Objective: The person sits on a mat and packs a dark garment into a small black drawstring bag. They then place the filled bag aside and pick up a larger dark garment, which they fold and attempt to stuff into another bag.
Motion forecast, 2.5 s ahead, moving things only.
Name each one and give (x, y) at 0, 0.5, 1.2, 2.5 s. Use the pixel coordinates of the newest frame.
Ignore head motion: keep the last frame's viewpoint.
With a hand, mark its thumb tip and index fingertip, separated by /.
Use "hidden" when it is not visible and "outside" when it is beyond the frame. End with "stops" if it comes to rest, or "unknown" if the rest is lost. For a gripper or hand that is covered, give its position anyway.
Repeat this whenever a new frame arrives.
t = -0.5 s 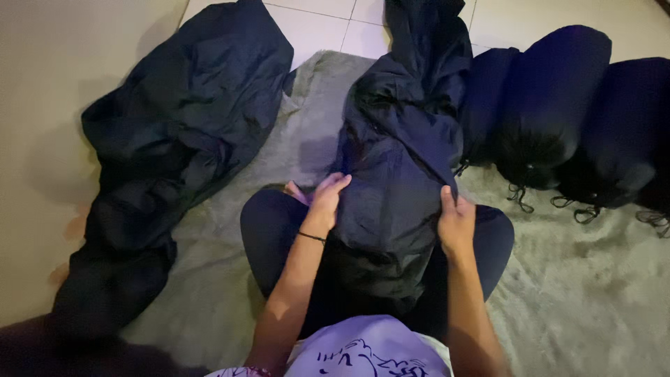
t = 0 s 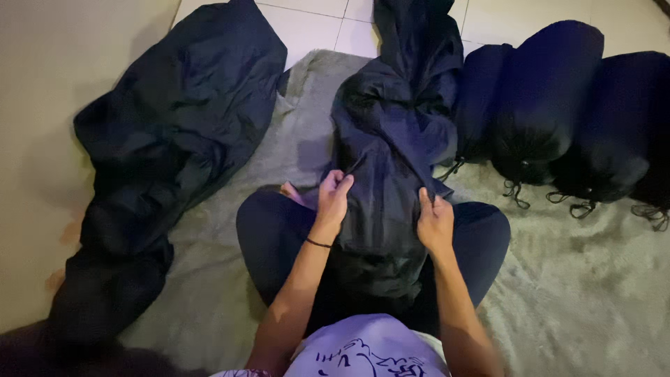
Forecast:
dark navy garment: (392, 155) (394, 157) (389, 158) (395, 168)
left hand: (347, 175)/(340, 179) (350, 174)/(344, 180) (337, 183)/(330, 189) (365, 175)/(362, 178)
right hand: (429, 195)/(428, 214) (437, 192)/(434, 217) (429, 196)/(427, 220) (449, 207)/(444, 222)

